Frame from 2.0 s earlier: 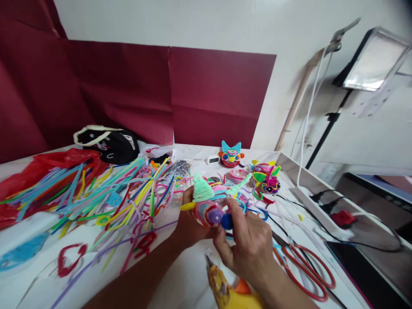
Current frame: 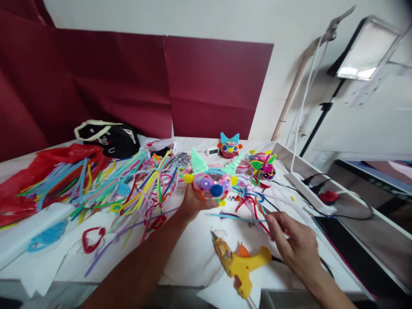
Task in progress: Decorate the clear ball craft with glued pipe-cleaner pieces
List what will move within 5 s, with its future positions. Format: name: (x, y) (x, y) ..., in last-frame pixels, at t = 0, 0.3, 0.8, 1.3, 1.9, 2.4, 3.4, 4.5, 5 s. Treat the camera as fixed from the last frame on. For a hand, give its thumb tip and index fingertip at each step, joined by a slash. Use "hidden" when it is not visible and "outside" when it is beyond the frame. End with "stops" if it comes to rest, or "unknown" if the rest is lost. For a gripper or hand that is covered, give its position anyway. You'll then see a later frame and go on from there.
pipe-cleaner decorated ball with green horns: (211, 184) (202, 176) (197, 173) (197, 172) (206, 183) (211, 187) (210, 186) (205, 182) (203, 180)
bent red pipe cleaner: (251, 203) (251, 203) (251, 203) (256, 200) (253, 188) (229, 184) (238, 180) (251, 217) (251, 217)
left hand: (220, 209)/(211, 184) (211, 194)/(198, 174) (208, 190)/(194, 169) (207, 189)/(196, 170) (215, 202)/(206, 182) (220, 208)/(212, 185) (216, 206)/(208, 179) unknown
right hand: (268, 221)/(267, 228) (271, 223)/(268, 224) (259, 201)/(252, 202) (259, 193)/(257, 196) (270, 183)/(268, 182) (239, 203)/(235, 194) (248, 204)/(243, 194) (219, 199)/(221, 198) (239, 195)/(233, 190)

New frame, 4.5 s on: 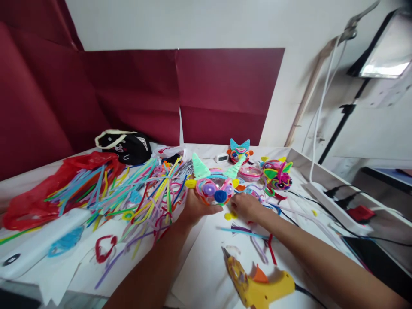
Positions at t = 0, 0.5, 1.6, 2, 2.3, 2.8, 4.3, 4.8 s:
pipe-cleaner decorated ball with green horns: (216, 190) (213, 188) (209, 182) (218, 191) (220, 195) (220, 196) (198, 179) (206, 180)
right hand: (229, 207)/(231, 205) (252, 205)/(245, 199) (293, 202)/(282, 195) (260, 205)/(256, 195) (244, 200)/(239, 199) (238, 202)/(231, 197) (239, 196)/(227, 198) (280, 211)/(272, 209)

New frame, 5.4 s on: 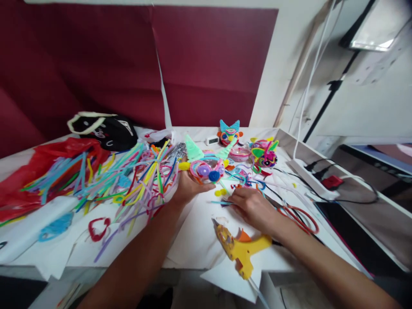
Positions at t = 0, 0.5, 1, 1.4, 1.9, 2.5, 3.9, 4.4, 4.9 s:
pipe-cleaner decorated ball with green horns: (207, 170) (205, 170) (207, 172) (207, 173) (207, 175) (208, 176) (210, 176) (212, 177) (214, 181)
light blue pipe cleaner: (227, 203) (224, 193) (218, 169) (214, 169) (210, 170) (208, 171) (206, 171) (215, 173) (220, 176)
left hand: (215, 187)/(201, 165) (214, 186)/(198, 156) (217, 188)/(200, 157) (217, 191)/(203, 159) (218, 192)/(202, 157) (217, 192)/(201, 157) (219, 194)/(203, 159) (222, 194)/(205, 160) (221, 196)/(208, 164)
right hand: (233, 205)/(229, 205) (233, 195)/(229, 199) (229, 178)/(224, 176) (222, 177)/(216, 173) (222, 178)/(211, 172) (222, 179)/(211, 175) (224, 177)/(215, 176) (226, 177)/(218, 175) (227, 183)/(219, 179)

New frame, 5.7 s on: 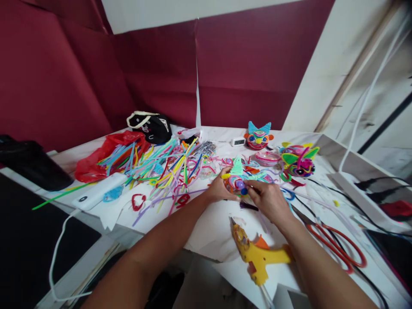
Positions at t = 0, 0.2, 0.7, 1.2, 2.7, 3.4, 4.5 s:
light blue pipe cleaner: (245, 182) (244, 183) (242, 182) (241, 183) (258, 211) (270, 219) (281, 218)
left hand: (241, 202)/(233, 165) (239, 203)/(233, 165) (235, 197)/(234, 169) (234, 180)/(231, 174) (232, 181)/(230, 171) stops
right hand: (250, 188)/(243, 184) (249, 188)/(242, 185) (248, 190)/(240, 185) (244, 192)/(238, 187) (245, 199)/(243, 192) (254, 196)/(247, 191) (274, 261)/(255, 243)

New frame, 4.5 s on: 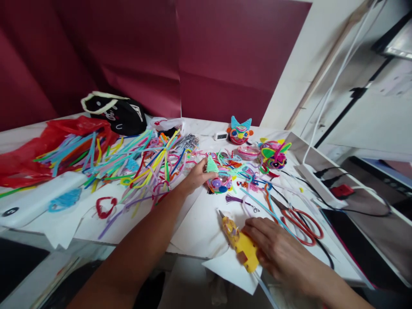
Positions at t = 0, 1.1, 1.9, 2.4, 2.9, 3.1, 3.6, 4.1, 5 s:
yellow hot glue gun: (242, 244) (242, 195) (241, 192) (241, 193) (243, 194) (243, 194) (242, 194) (245, 196) (249, 200)
right hand: (261, 249)/(242, 235) (248, 205)/(241, 201) (246, 205)/(241, 201) (246, 205)/(243, 204) (248, 206)/(243, 204) (247, 206)/(243, 202) (247, 207)/(242, 204) (249, 209)/(245, 205) (253, 211)/(248, 206)

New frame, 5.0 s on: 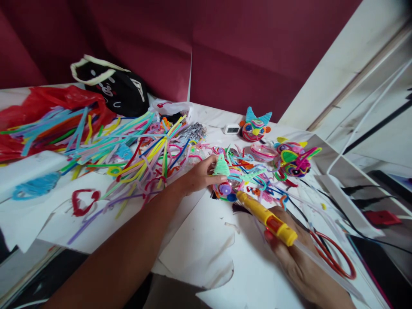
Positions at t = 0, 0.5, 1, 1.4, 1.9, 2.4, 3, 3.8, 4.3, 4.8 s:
yellow hot glue gun: (266, 218) (267, 218) (267, 219) (268, 219) (275, 247) (252, 263) stops
light blue pipe cleaner: hidden hidden hidden hidden (267, 211) (267, 211) (268, 204) (321, 274) (292, 257) (294, 256)
right hand: (270, 234)/(263, 227) (271, 233)/(266, 228) (272, 234)/(266, 228) (273, 234)/(267, 229) (276, 261)/(270, 234) (270, 275)/(261, 244) (272, 208)/(263, 203) (280, 207)/(270, 201) (250, 195)/(239, 190) (246, 195)/(237, 187)

